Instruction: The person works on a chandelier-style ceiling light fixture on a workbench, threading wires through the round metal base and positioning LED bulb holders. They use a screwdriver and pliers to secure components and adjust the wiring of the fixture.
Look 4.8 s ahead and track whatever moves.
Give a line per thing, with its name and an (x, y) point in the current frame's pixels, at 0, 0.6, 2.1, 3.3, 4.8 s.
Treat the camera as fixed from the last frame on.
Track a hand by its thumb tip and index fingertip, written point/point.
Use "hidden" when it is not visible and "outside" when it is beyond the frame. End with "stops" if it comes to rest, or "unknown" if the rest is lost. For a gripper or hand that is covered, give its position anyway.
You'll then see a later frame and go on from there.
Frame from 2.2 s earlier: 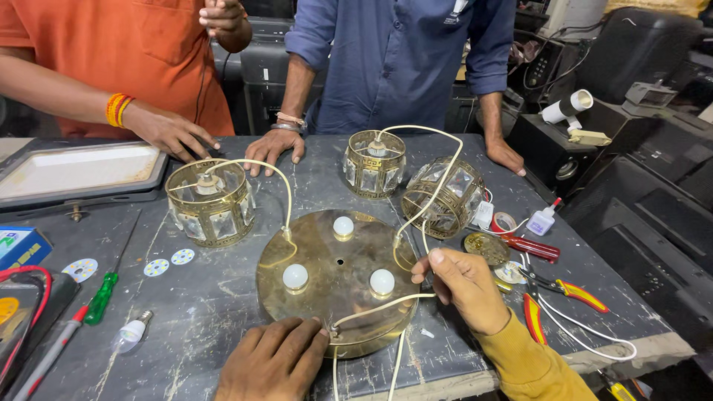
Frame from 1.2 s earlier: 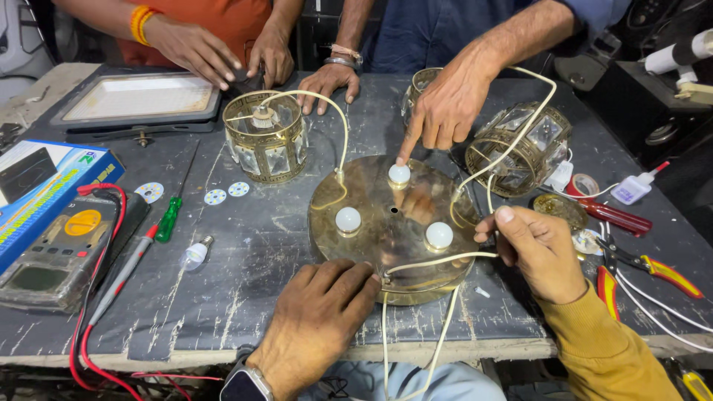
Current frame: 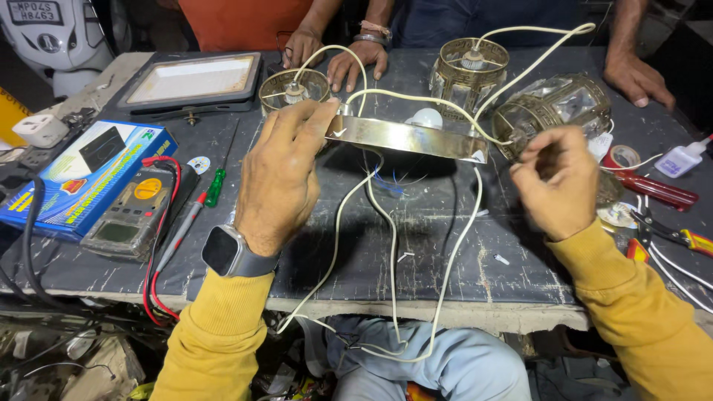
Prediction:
round brass fixture base: (407, 136) (410, 168) (387, 215) (384, 201) (384, 201)
white dome bulb cap: (436, 152) (455, 149) (428, 178) (422, 176) (437, 170)
small yellow screwdriver: (606, 227) (606, 227) (556, 210) (442, 186) (445, 193)
left hand: (304, 154)/(330, 102) (303, 165)/(326, 128) (425, 186)/(438, 170) (418, 189)/(429, 163) (429, 199)/(435, 174)
right hand: (514, 158)/(534, 138) (502, 201)/(499, 167) (575, 231)/(590, 217) (450, 194)/(449, 183) (445, 211)/(459, 197)

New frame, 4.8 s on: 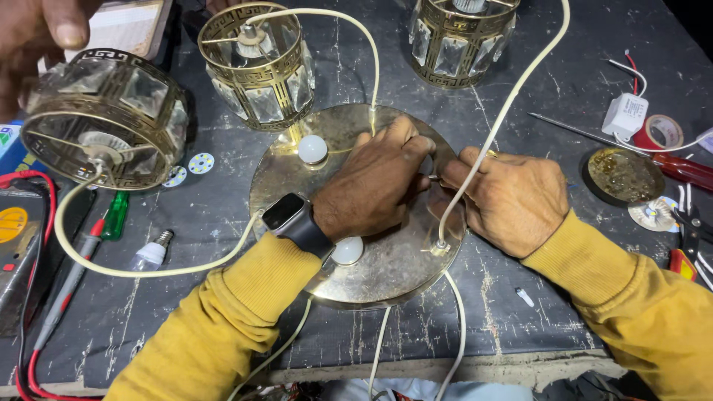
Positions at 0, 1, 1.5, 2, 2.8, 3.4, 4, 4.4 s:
white dome bulb cap: (427, 146) (465, 346) hidden hidden hidden (531, 131) (458, 94) (458, 94)
small yellow screwdriver: (439, 179) (517, 143) (559, 123) (530, 155) (582, 165) stops
left hand: (417, 186)/(425, 152) (395, 109)/(347, 40) outside/(499, 373) (467, 395)/(454, 366) (482, 394)/(504, 375) (421, 106)/(423, 99) (423, 159)/(425, 158) (422, 164)/(416, 157)
right hand: (439, 203)/(456, 184) (537, 101)/(534, 116) (579, 113)/(575, 124) (529, 146)/(535, 129) (472, 340)/(461, 300) (511, 157)/(538, 114) (683, 266)/(679, 256) outside

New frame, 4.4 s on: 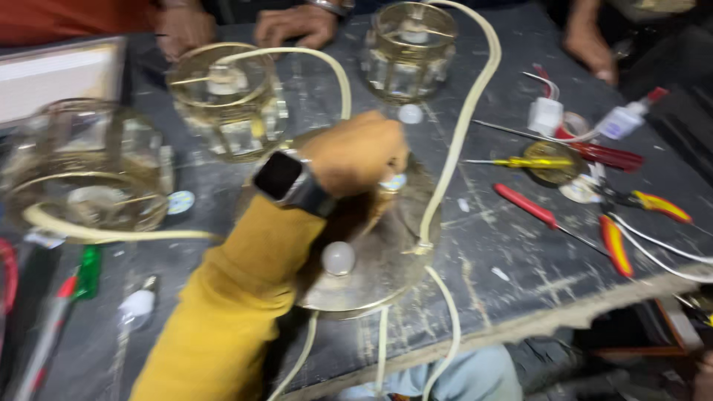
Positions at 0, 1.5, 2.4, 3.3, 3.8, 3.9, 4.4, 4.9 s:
yellow soldering iron: hidden (691, 125) (545, 145) (530, 156) (534, 161) (551, 161) (568, 164) (518, 161)
left hand: (391, 176)/(385, 170) (386, 179)/(393, 170) (393, 169)/(399, 169) (395, 171)/(404, 168) (397, 172)/(399, 170) (398, 171)/(399, 170) (395, 165)/(399, 165) (389, 149)/(400, 155)
right hand: (681, 339)/(678, 340) (683, 116)/(676, 139) (551, 138)/(554, 145) (532, 148)/(541, 153) (543, 154)/(553, 165) (563, 155)/(568, 171) (590, 160)/(586, 174) (514, 151)/(529, 156)

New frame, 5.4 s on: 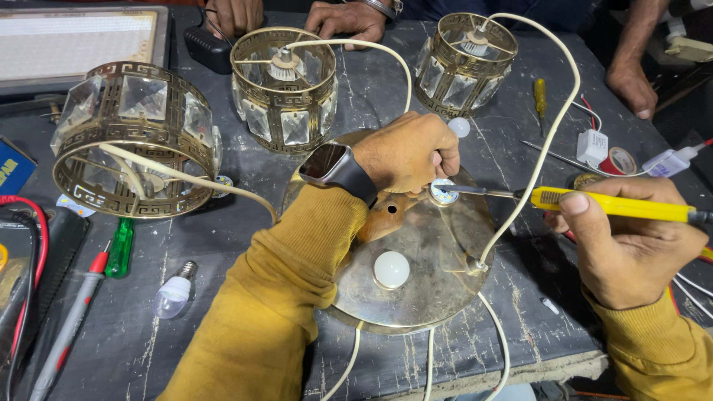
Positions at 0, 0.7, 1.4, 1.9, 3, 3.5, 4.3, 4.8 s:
small yellow screwdriver: (540, 99) (540, 99) (540, 99) (540, 99) (540, 99) (540, 99) (509, 150) (477, 175)
yellow soldering iron: (579, 202) (605, 236) (670, 284) hidden hidden hidden hidden hidden
left hand: (433, 159)/(448, 169) (435, 154)/(445, 162) (434, 179)/(429, 177) (439, 193)/(456, 183) (423, 208)/(436, 183) (430, 209)/(437, 185) (427, 209)/(434, 181) (430, 204)/(435, 179)
right hand: (576, 199)/(593, 198) (596, 241)/(627, 239) (697, 321)/(664, 311) unknown

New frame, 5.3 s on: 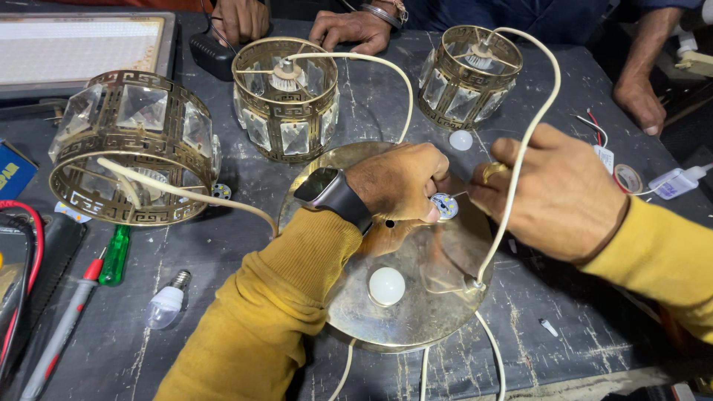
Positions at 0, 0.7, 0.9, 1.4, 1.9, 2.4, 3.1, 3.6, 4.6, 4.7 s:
small yellow screwdriver: (476, 189) (486, 187) (482, 199) (479, 193) (477, 187) (495, 179) (469, 207) (473, 201) (467, 220) (465, 216)
left hand: (431, 221)/(436, 193) (430, 218)/(435, 190) (434, 218)/(438, 188) (439, 216)/(441, 189) (438, 213)/(444, 186) (430, 212)/(439, 194) (415, 221)/(430, 201) (417, 218)/(433, 203) stops
right hand: (492, 210)/(477, 193) (514, 203)/(493, 183) (514, 218)/(497, 200) (489, 231)/(488, 220) (502, 189)/(486, 178) (521, 197)/(510, 175) (487, 227)/(459, 205) (494, 220)/(469, 198) (492, 242)/(479, 238) (498, 223)/(485, 221)

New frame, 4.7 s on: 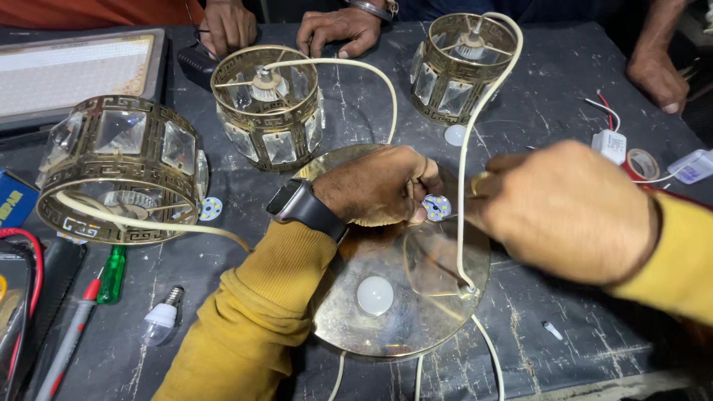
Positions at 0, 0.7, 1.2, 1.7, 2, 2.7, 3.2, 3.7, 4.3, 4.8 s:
small yellow screwdriver: (465, 215) (470, 214) (475, 213) (471, 203) (456, 201) (466, 188) (453, 202) (451, 201) (436, 190) (424, 180)
left hand: (420, 219)/(432, 196) (405, 214)/(403, 215) (412, 205)/(421, 197) (421, 227)/(435, 194) (423, 224)/(436, 191) (416, 219)/(435, 192) (416, 208)/(431, 191) (421, 214)/(430, 195) (422, 213)/(436, 173) (417, 211)/(426, 156)
right hand: (499, 222)/(486, 220) (481, 209)/(476, 203) (484, 225)/(480, 211) (487, 221)/(460, 196) (483, 218)/(458, 193) (466, 203)/(494, 200) (459, 219)/(472, 203) (454, 210)/(475, 207) (446, 202)/(480, 219) (435, 181)/(456, 206)

